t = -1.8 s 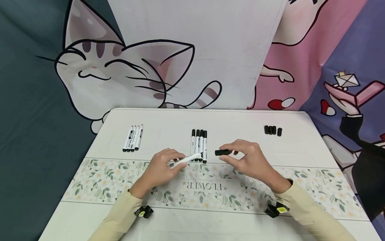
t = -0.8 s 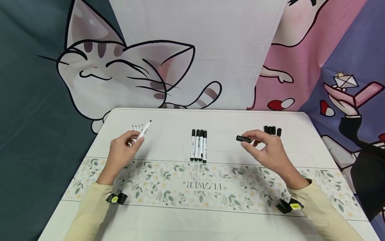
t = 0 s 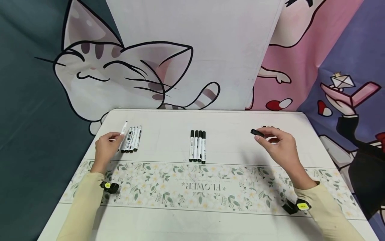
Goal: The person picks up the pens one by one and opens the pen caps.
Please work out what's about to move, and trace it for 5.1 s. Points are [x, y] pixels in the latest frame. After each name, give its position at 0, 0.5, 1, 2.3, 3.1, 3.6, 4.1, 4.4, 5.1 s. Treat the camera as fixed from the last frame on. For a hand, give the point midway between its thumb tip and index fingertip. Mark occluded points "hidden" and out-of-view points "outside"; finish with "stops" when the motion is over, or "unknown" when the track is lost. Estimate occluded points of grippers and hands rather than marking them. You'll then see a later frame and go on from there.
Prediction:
black pen cap: [257, 133] [265, 130] [271, 130] [282, 125] [283, 130] stops
left hand: [120, 135] [120, 137] [121, 139] [145, 141] [166, 154] [176, 153] [182, 144] [188, 142] [192, 145]
right hand: [258, 134] [266, 133] [273, 132] [285, 125] [286, 129] [285, 130] [288, 125] [277, 120] [245, 134]

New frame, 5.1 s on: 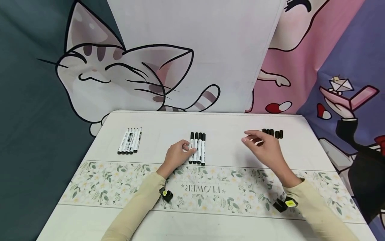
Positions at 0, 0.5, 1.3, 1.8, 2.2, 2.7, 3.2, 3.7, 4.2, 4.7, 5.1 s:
white marker pen: [192, 147] [191, 148] [190, 143] [192, 149] [193, 158] [195, 159] [196, 161] [196, 161] [196, 163] [196, 164] [195, 167]
black pen cap: [192, 135] [192, 135] [195, 132] [202, 138] [209, 149] [212, 151] [211, 153] [211, 156] [211, 158] [212, 160] [211, 162]
left hand: [192, 146] [191, 148] [186, 147] [191, 150] [195, 157] [199, 159] [201, 162] [201, 162] [201, 164] [200, 165] [200, 167]
right hand: [245, 136] [234, 141] [231, 136] [223, 137] [212, 147] [210, 153] [209, 154] [209, 158] [209, 160] [209, 163] [208, 165]

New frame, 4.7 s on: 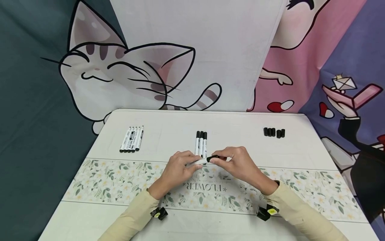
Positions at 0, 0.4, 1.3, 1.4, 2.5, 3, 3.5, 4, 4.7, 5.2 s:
white marker pen: [197, 163] [197, 165] [192, 163] [188, 158] [126, 128] [121, 135] [122, 138] stops
black pen cap: [213, 158] [212, 160] [220, 154] [224, 151] [249, 138] [261, 130] [275, 128] [287, 124] [295, 126] [291, 130]
left hand: [201, 164] [201, 166] [195, 164] [190, 161] [125, 128] [117, 133] [120, 135] [119, 135] [150, 133] [177, 147]
right hand: [210, 161] [210, 163] [218, 157] [223, 153] [251, 140] [264, 130] [277, 127] [291, 123] [299, 124] [294, 129]

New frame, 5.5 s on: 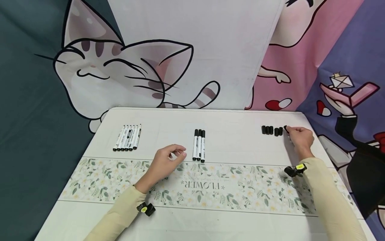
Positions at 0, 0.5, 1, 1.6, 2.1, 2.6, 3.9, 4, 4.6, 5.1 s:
white marker pen: [195, 145] [195, 145] [195, 145] [195, 145] [195, 145] [193, 144] [195, 153] stops
black pen cap: [196, 133] [196, 133] [196, 133] [196, 133] [196, 133] [196, 133] [212, 143] [212, 144] [215, 148] [212, 152]
left hand: [185, 153] [190, 154] [193, 144] [196, 143] [195, 144] [191, 144] [197, 153] [197, 153] [202, 157] [199, 156]
right hand: [290, 128] [290, 130] [284, 122] [253, 128] [236, 136] [228, 137] [215, 140] [213, 143] [212, 149] [210, 155]

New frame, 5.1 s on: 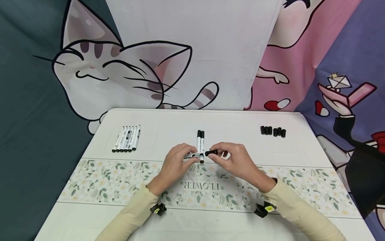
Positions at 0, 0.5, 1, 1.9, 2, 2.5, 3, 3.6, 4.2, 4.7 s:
white marker pen: [195, 155] [194, 159] [195, 160] [185, 156] [181, 153] [155, 139] [127, 128] [115, 130] [114, 137] [115, 138]
black pen cap: [211, 153] [211, 155] [211, 157] [219, 149] [221, 147] [231, 141] [239, 138] [250, 136] [262, 132] [276, 129]
left hand: [198, 157] [198, 160] [198, 161] [185, 157] [182, 154] [155, 140] [125, 129] [112, 129] [111, 136] [112, 137]
right hand: [209, 155] [210, 158] [209, 160] [219, 151] [221, 149] [232, 143] [241, 140] [252, 138] [264, 135] [278, 132]

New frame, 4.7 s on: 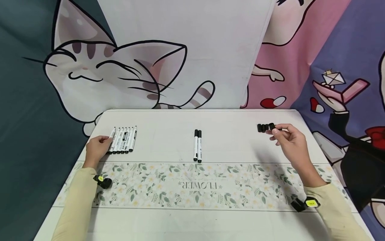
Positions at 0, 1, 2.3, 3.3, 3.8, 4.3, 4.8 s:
black pen cap: [273, 127] [287, 120] [283, 131] stops
left hand: [108, 138] [141, 134] [189, 147] [197, 144] [194, 146] [191, 146] [187, 145]
right hand: [274, 130] [290, 122] [291, 127] [249, 122] [230, 136] [224, 137] [225, 135]

